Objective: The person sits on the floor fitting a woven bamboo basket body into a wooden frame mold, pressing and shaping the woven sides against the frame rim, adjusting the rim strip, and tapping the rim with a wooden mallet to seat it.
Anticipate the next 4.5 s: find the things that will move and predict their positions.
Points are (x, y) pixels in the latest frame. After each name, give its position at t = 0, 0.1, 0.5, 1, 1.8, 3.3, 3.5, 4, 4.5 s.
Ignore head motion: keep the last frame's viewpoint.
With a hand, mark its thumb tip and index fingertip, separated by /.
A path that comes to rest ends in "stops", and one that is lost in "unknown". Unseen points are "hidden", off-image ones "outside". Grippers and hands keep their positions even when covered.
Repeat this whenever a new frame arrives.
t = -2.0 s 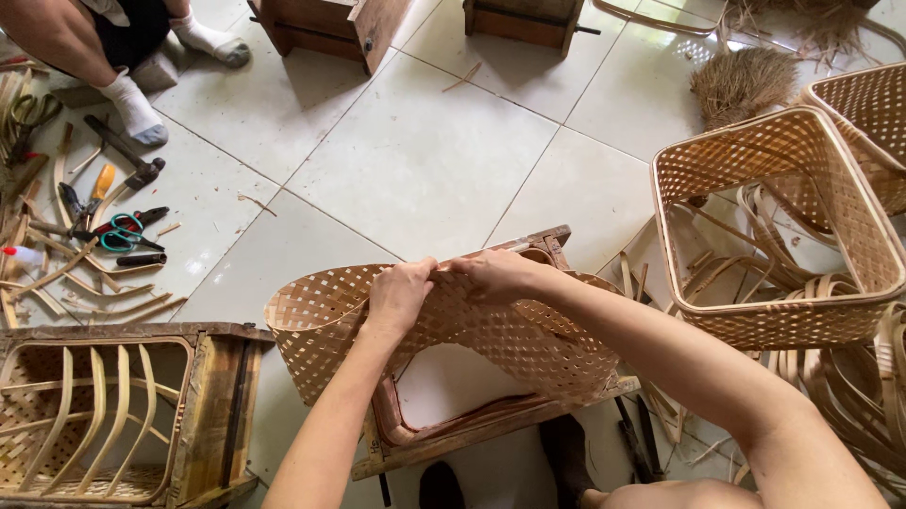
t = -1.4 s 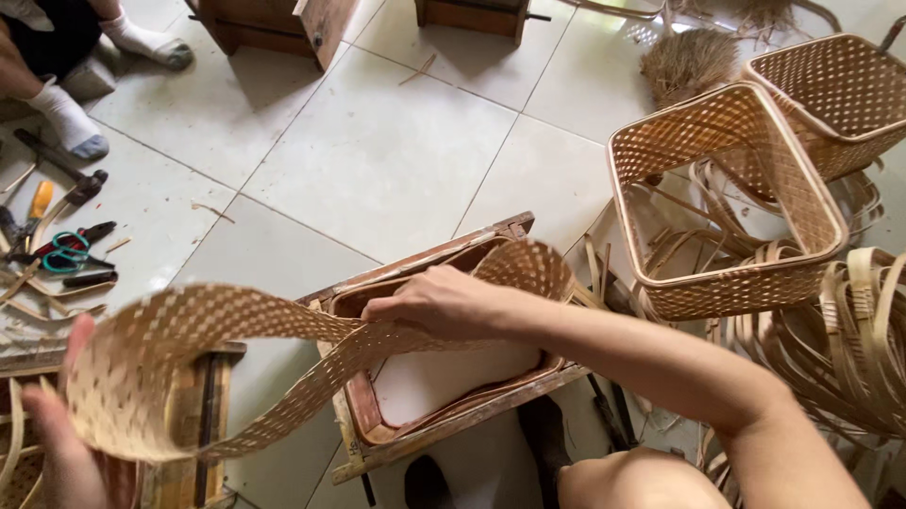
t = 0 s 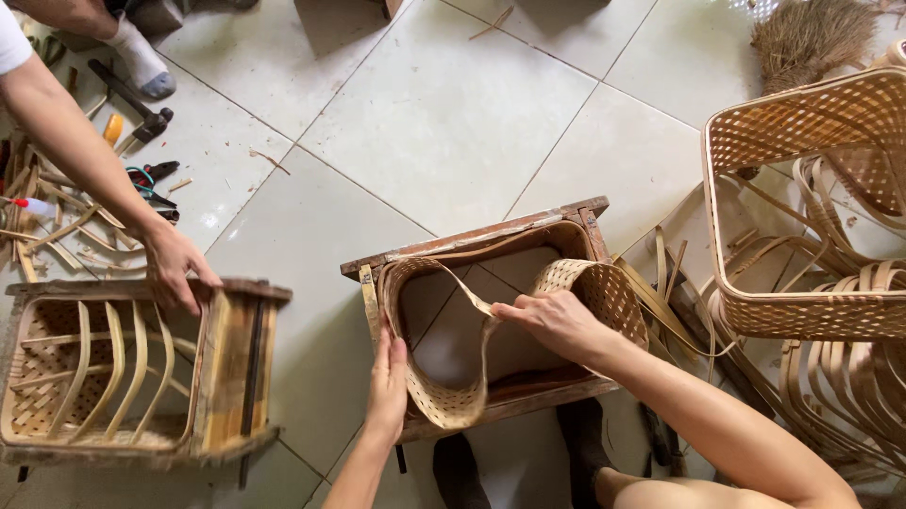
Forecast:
flexible woven bamboo sleeve: (495, 332) (495, 331) (486, 333) (485, 335) (490, 323) (499, 334) (500, 334) (506, 311) (506, 301)
left hand: (394, 340)/(384, 312) (397, 331)/(387, 306) (401, 327)/(391, 316) (432, 327)/(397, 313) (463, 320)/(468, 306) (439, 290)/(426, 270) (406, 286)/(384, 243) (395, 267)/(385, 239) (391, 253)/(387, 237)
right hand: (523, 312)/(496, 305) (517, 314)/(491, 306) (491, 319)/(471, 303) (477, 320)/(464, 305) (529, 322)/(525, 277) (493, 325)/(493, 279) (490, 323)/(481, 298) (490, 291)/(494, 284) (483, 262)/(472, 252)

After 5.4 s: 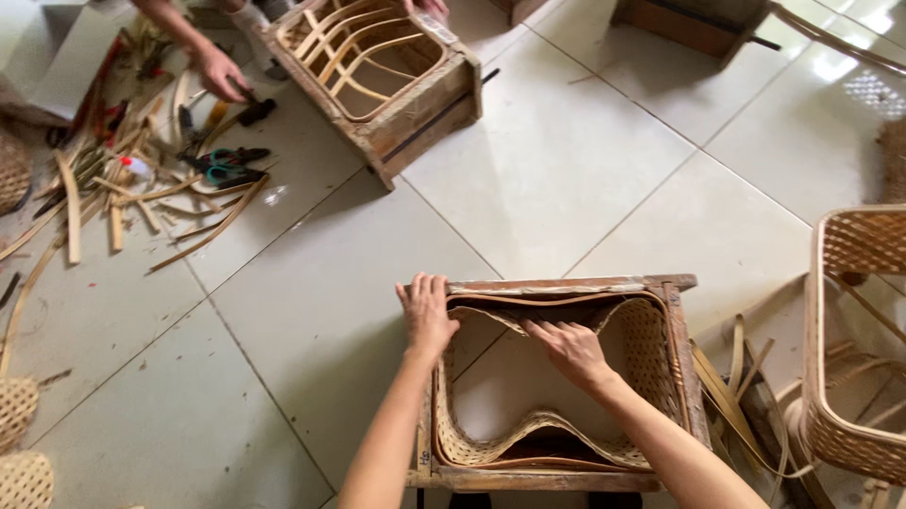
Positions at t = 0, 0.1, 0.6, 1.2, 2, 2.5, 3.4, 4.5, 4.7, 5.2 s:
flexible woven bamboo sleeve: (555, 382) (554, 383) (554, 388) (546, 393) (548, 393) (548, 401) (552, 405) (556, 397) (560, 400) (559, 409)
left hand: (457, 325)/(443, 278) (459, 327)/(444, 280) (454, 336)/(447, 283) (462, 335)/(451, 335) (457, 326)/(442, 314) (489, 336)/(491, 297) (574, 338)/(562, 332) (589, 466)/(588, 386) outside/(580, 450) outside/(585, 446)
right hand: (549, 335)/(526, 315) (549, 330)/(527, 314) (547, 335)/(529, 320) (558, 351)/(541, 332) (542, 333)/(526, 321) (536, 347)/(528, 327) (651, 345)/(664, 295) (665, 337)/(668, 281) (663, 335)/(668, 280) (585, 402)/(574, 369)

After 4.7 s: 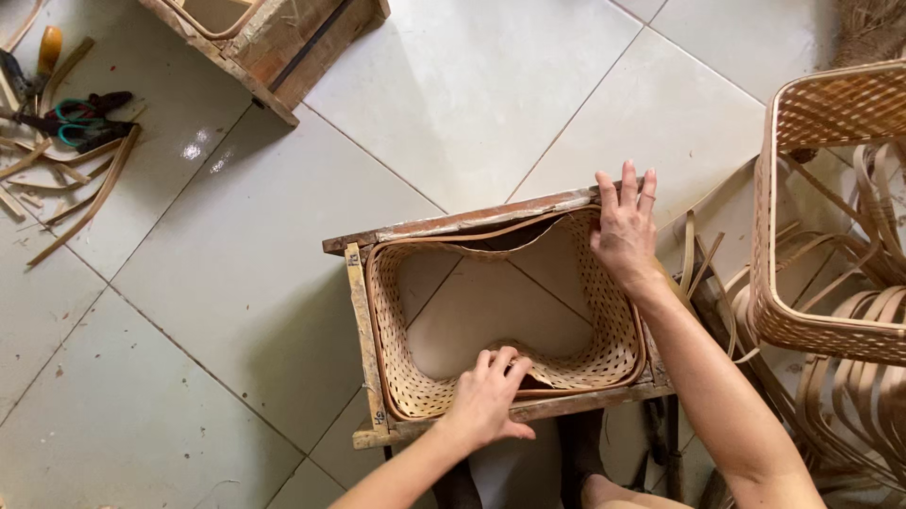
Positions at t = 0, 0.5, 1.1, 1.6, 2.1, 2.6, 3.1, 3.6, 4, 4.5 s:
flexible woven bamboo sleeve: (503, 314) (501, 324) (489, 323) stops
left hand: (529, 438)/(526, 358) (522, 434)/(529, 355) (416, 459)/(424, 395) (518, 438)/(533, 376) (516, 433)/(539, 388) (519, 431)/(535, 380) (524, 437)/(528, 390) (524, 380)/(513, 349) (520, 386)/(531, 355) (528, 267)/(516, 266)
right hand: (600, 231)/(602, 172) (525, 313)/(509, 283) (546, 366)/(521, 322) (611, 240)/(605, 173) (618, 235)/(599, 186) (500, 370)/(493, 364) (498, 392)/(477, 381) (540, 331)/(545, 322) (621, 419)/(609, 363) (615, 421)/(621, 385)

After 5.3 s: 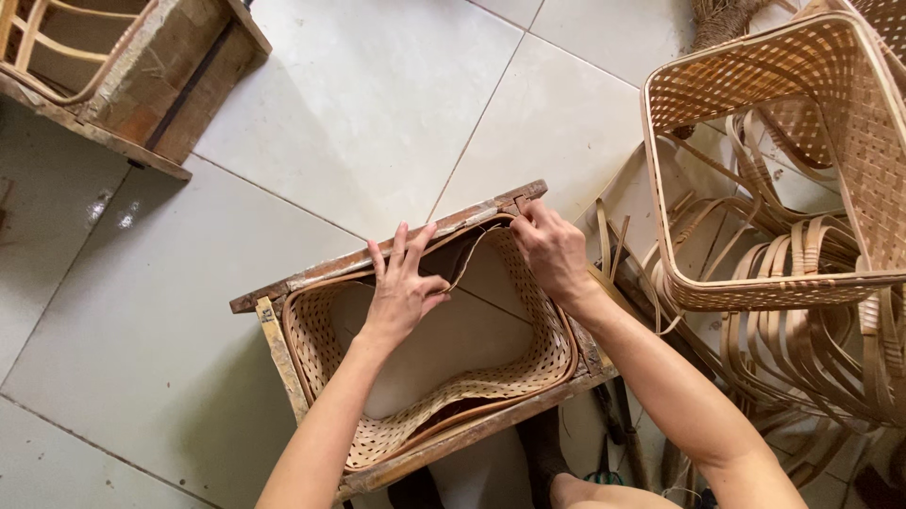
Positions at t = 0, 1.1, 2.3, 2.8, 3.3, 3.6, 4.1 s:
flexible woven bamboo sleeve: (432, 342) (435, 330) (445, 311) (404, 339) (403, 347) (411, 344) (425, 345)
left hand: (447, 296)/(441, 291) (447, 269)/(423, 204) (440, 281)/(427, 219) (442, 414)/(456, 378) (451, 394)/(457, 375) (435, 316)/(429, 309) (439, 264)/(428, 234)
right hand: (516, 230)/(523, 225) (411, 372)/(397, 361) (498, 398)/(493, 360) (567, 389)/(540, 356) (562, 384)/(570, 378) (570, 395)/(564, 374) (480, 291)/(480, 284)

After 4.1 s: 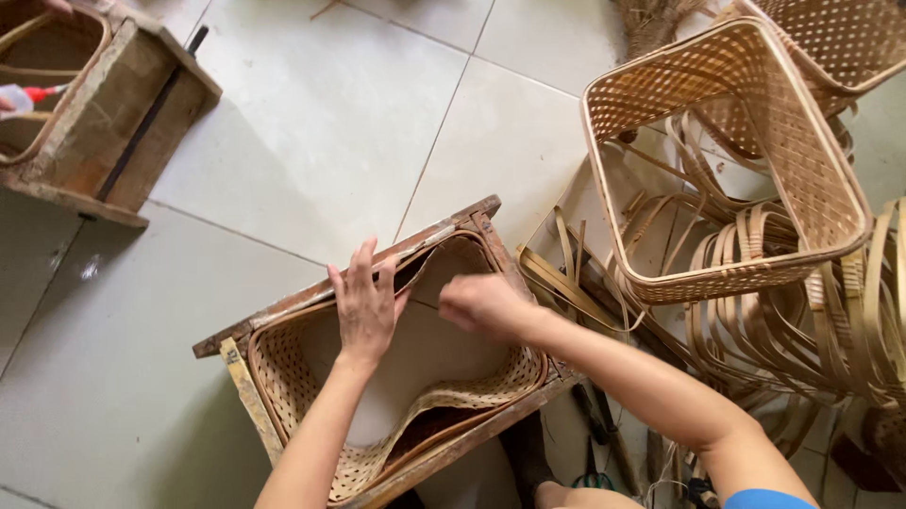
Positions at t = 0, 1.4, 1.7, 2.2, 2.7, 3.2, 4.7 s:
left hand: (407, 289)/(392, 261) (403, 276)/(372, 248) (403, 279)/(369, 247) (391, 260)/(370, 250) (399, 277)/(373, 243) (449, 474)/(418, 391) (415, 289)/(378, 237)
right hand: (448, 311)/(448, 305) (403, 281)/(396, 255) (393, 283)/(394, 247) (400, 322)/(392, 310) (378, 306)/(376, 314) (428, 400)/(423, 400) (383, 319)/(370, 312)

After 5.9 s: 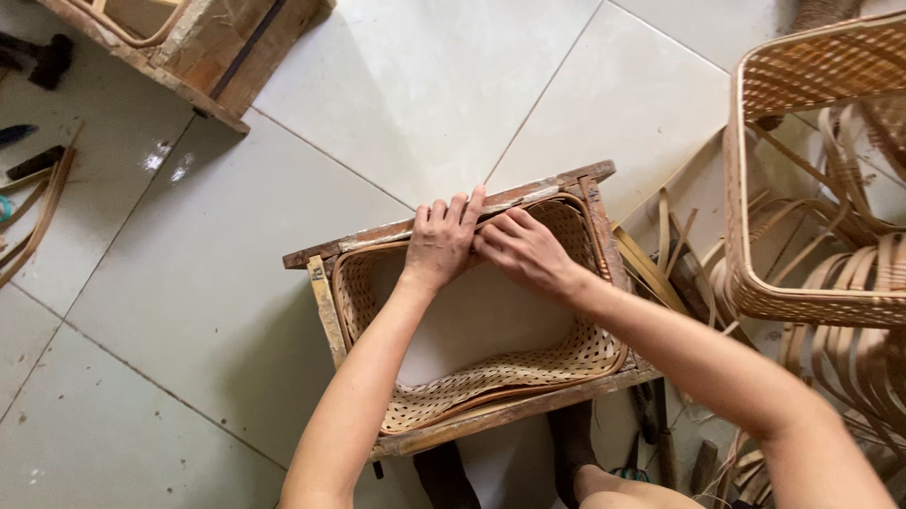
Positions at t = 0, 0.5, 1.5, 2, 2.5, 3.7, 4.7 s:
flexible woven bamboo sleeve: (478, 318) (467, 323) (464, 322) (456, 323) (457, 326) (470, 291) (465, 303)
rimmed bottomless bamboo basket: (828, 170) (828, 170) (828, 170) (828, 170) (828, 170) outside outside
left hand: (476, 231)/(477, 185) (488, 244)/(475, 191) (466, 218)/(470, 200) (463, 212)/(466, 202) (454, 216)/(458, 210) (467, 241)/(445, 210) (476, 243)/(454, 210)
right hand: (493, 251)/(484, 243) (464, 264)/(466, 247) (463, 264)/(462, 248) (446, 243)/(447, 220) (440, 356)/(430, 330) (759, 295)/(776, 283) (717, 242)/(695, 230)

